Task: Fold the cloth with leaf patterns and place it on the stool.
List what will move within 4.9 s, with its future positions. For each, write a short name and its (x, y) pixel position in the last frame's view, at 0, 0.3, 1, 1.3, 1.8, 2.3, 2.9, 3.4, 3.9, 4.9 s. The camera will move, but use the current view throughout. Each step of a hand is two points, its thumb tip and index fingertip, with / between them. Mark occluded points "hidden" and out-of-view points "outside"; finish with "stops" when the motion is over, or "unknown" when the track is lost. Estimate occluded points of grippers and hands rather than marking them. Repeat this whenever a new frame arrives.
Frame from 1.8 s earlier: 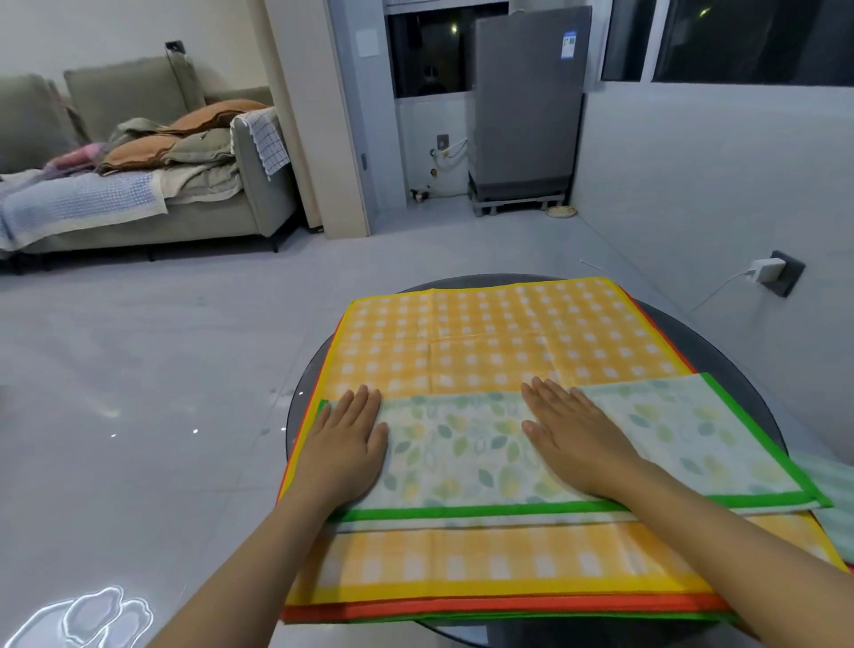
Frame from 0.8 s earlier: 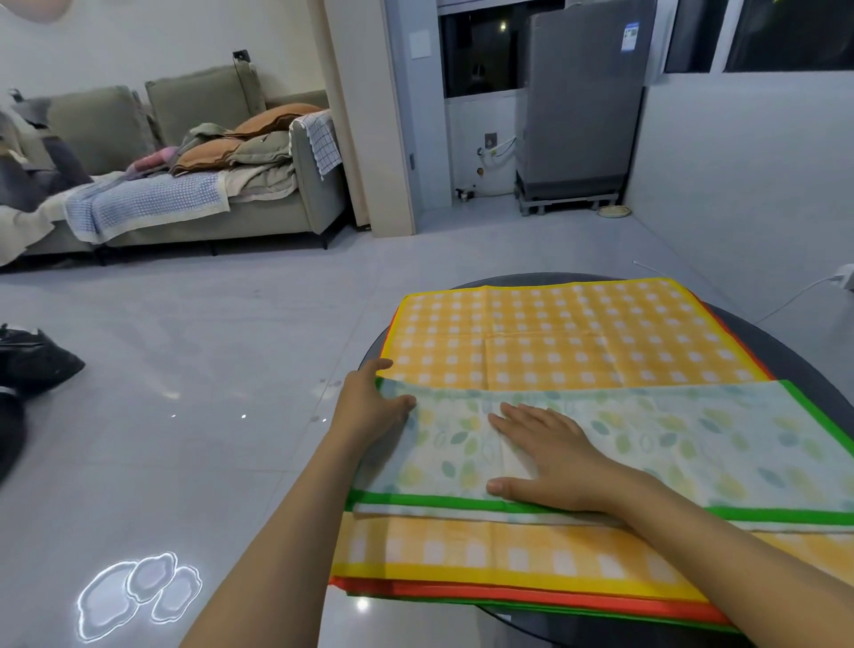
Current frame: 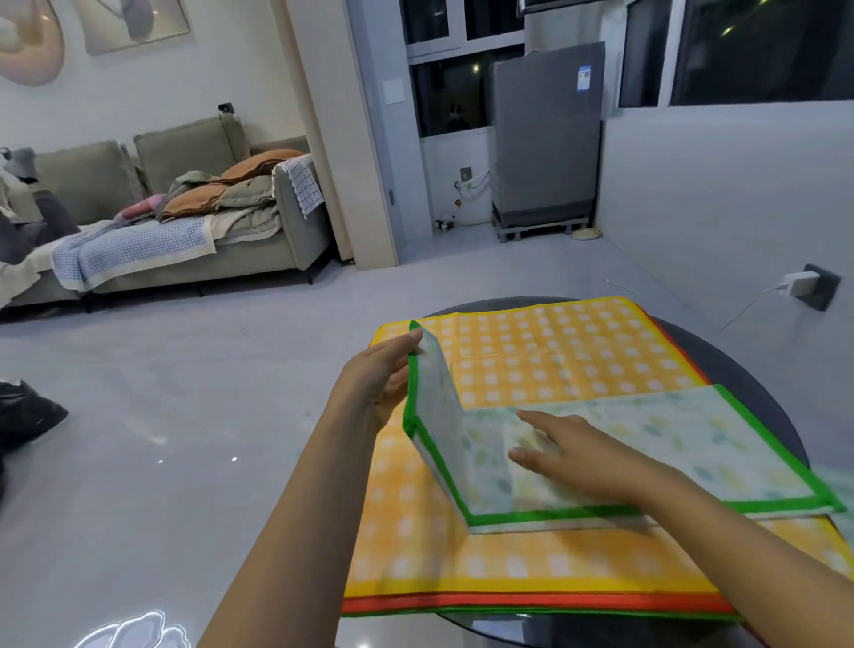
white leaf-patterned cloth with green trim: (587, 457) (615, 463) (628, 453) (625, 452) (595, 442) (582, 432) (595, 442) (593, 442) (593, 437) (611, 481)
left hand: (421, 335)/(422, 350) (515, 346)/(513, 355) (590, 397)/(565, 401) (552, 402)/(550, 398) (552, 455)/(522, 439) (574, 467)/(553, 418) (579, 473)/(559, 423) (543, 409)/(540, 414) (526, 391)/(514, 400) (513, 398)/(528, 415)
right hand: (505, 449)/(512, 406) (577, 388)/(564, 389) (601, 475)/(617, 454) (607, 476)/(620, 467) (624, 430)/(617, 422) (587, 447)/(583, 411) (640, 462)/(642, 420) (624, 405)/(628, 392) (630, 396)/(640, 410) (655, 405)/(643, 413)

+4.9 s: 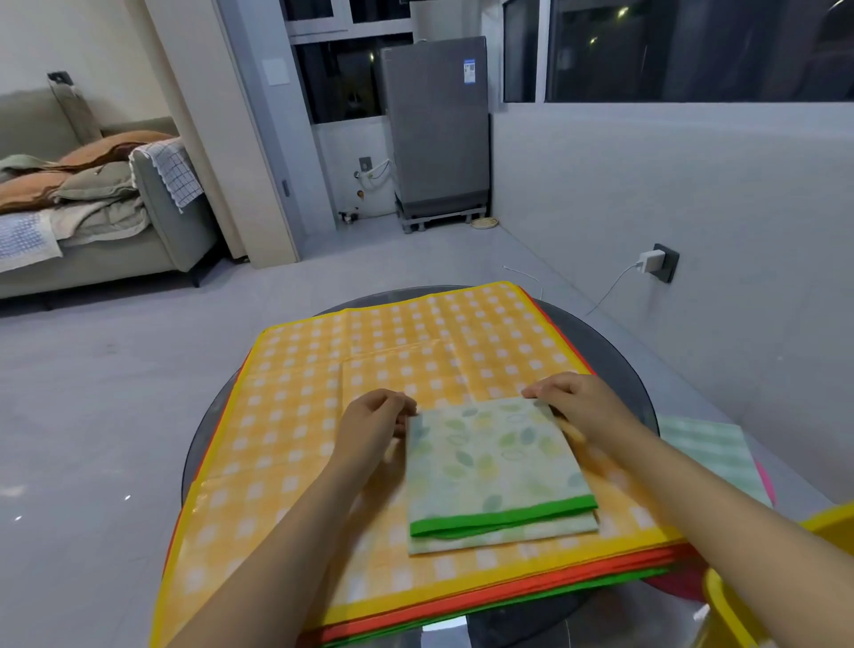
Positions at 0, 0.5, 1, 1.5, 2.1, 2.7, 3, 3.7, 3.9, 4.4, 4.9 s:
white leaf-patterned cloth with green trim: (494, 468) (498, 472) (498, 471) (493, 470) (496, 464) (678, 344) (747, 335) (701, 434) (698, 450) (694, 456) (721, 456)
left hand: (399, 395)/(416, 411) (459, 415)/(460, 387) (486, 439)/(478, 395) (440, 427)/(427, 398) (442, 428)/(413, 406) (608, 303)/(593, 305) (674, 300)/(689, 320) (651, 442)/(640, 416) (649, 465)/(642, 441) (645, 468)/(642, 451) (741, 400)/(735, 376)
right hand: (533, 384)/(523, 393) (531, 410)/(515, 405) (505, 426)/(500, 388) (518, 418)/(534, 382) (521, 394)/(529, 381) (772, 297)/(765, 297) (836, 310)/(828, 327) (747, 467)/(754, 448) (746, 487)/(752, 468) (743, 492)/(746, 473) (777, 429)/(777, 408)

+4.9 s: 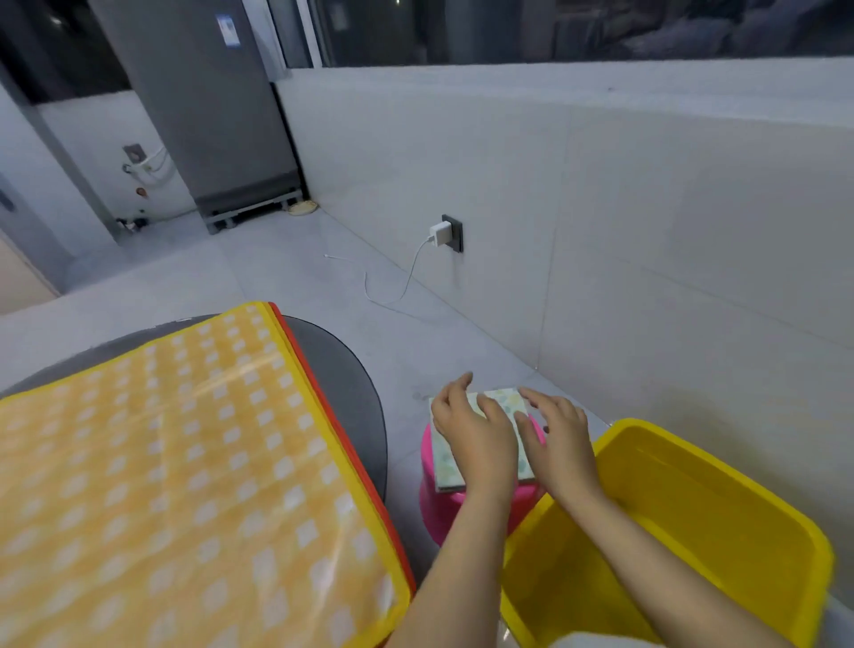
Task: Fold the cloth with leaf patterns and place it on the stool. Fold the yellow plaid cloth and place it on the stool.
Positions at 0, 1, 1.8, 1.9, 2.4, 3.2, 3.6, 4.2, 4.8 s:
yellow plaid cloth: (160, 474) (160, 474) (189, 499) (188, 497) (186, 489) (183, 497) (224, 473) (230, 478) (234, 472)
left hand: (477, 396)/(472, 370) outside outside outside outside outside outside outside (18, 628)/(19, 557)
right hand: (516, 412)/(516, 388) outside outside outside outside outside (97, 464)/(96, 463) (96, 495)/(93, 478) (141, 554)/(135, 499)

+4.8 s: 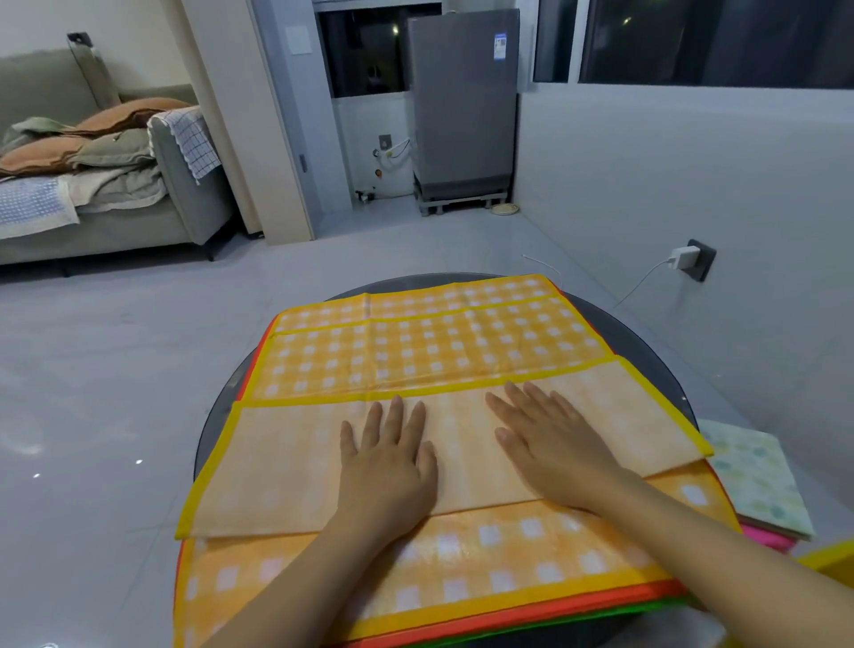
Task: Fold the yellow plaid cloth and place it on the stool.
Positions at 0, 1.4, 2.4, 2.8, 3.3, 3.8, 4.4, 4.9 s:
yellow plaid cloth: (454, 408) (427, 408) (440, 409) (439, 418) (439, 415) (449, 479) stops
left hand: (425, 435)/(418, 392) (315, 452)/(317, 410) (380, 332)/(383, 325) (383, 318)/(382, 315) (371, 287)/(372, 293) (379, 434)/(382, 437) (397, 545)/(397, 542) (425, 445)/(431, 432)
right hand: (499, 423)/(487, 385) (447, 421)/(435, 387) (444, 321)/(440, 314) (448, 314)/(449, 308) (461, 269)/(461, 277) (497, 411)/(505, 419) (510, 534)/(519, 525) (475, 474)/(468, 458)

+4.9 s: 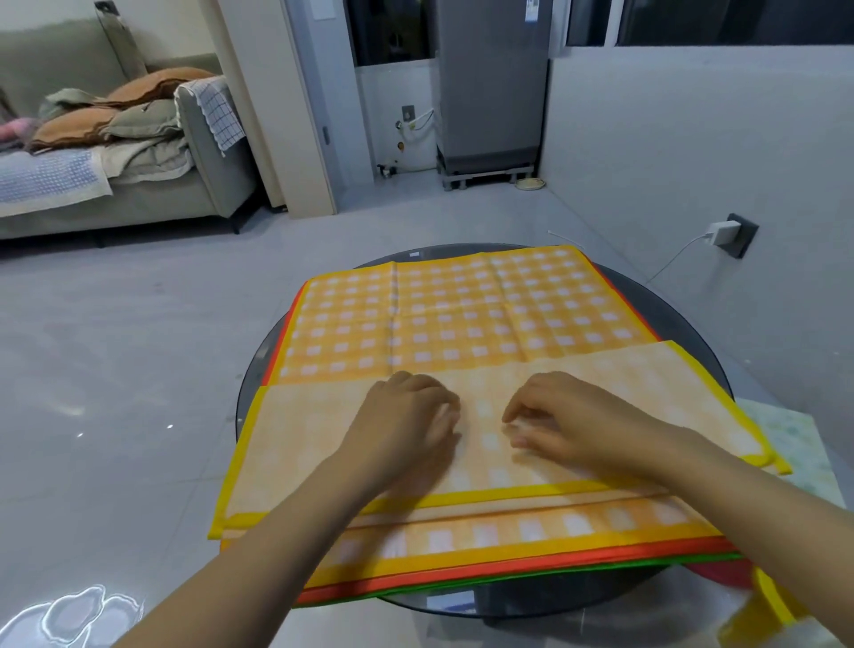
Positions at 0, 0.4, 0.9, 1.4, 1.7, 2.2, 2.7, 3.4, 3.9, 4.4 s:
yellow plaid cloth: (483, 438) (480, 439) (479, 433) (490, 432) (482, 431) (490, 432) (502, 428) (481, 435) (501, 431) (550, 432)
left hand: (456, 404)/(461, 393) (466, 396)/(460, 354) (466, 396)/(461, 354) (468, 397)/(462, 357) (456, 395)/(453, 356) (344, 402)/(337, 365) (359, 396)/(339, 376) (317, 401)/(282, 383) (279, 350)/(282, 364) (458, 301)/(453, 318)
right hand: (506, 433)/(498, 419) (469, 395)/(463, 356) (595, 372)/(588, 337) (531, 367)/(521, 330) (488, 390)/(479, 353) (490, 391)/(480, 355) (443, 414)/(434, 377) (398, 480)/(395, 411) (398, 473)/(400, 406) (517, 336)/(487, 332)

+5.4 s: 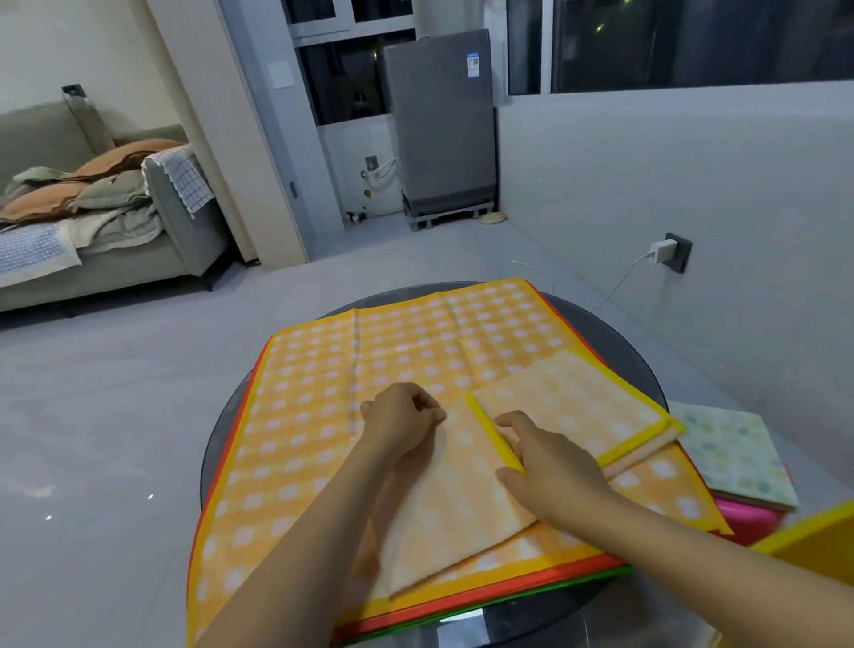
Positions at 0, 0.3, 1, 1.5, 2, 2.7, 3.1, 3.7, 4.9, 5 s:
yellow plaid cloth: (507, 454) (465, 439) (440, 427) (440, 435) (443, 433) (447, 436) (441, 422) (459, 450) (453, 478) (451, 476)
left hand: (442, 405)/(437, 411) (401, 434)/(387, 454) (424, 448)/(409, 402) (432, 460)/(414, 414) (420, 433)/(411, 455) (378, 390)/(363, 396) (376, 385)/(367, 398) (342, 387)/(377, 416) (436, 436)/(422, 396) (425, 436)/(406, 397)
right hand: (492, 454)/(492, 403) (482, 413)/(474, 399) (442, 399)/(436, 400) (465, 458)/(455, 408) (470, 431)/(463, 411) (476, 375)/(486, 389) (480, 369)/(487, 371) (497, 362)/(485, 385) (451, 426)/(448, 386) (454, 423)/(456, 384)

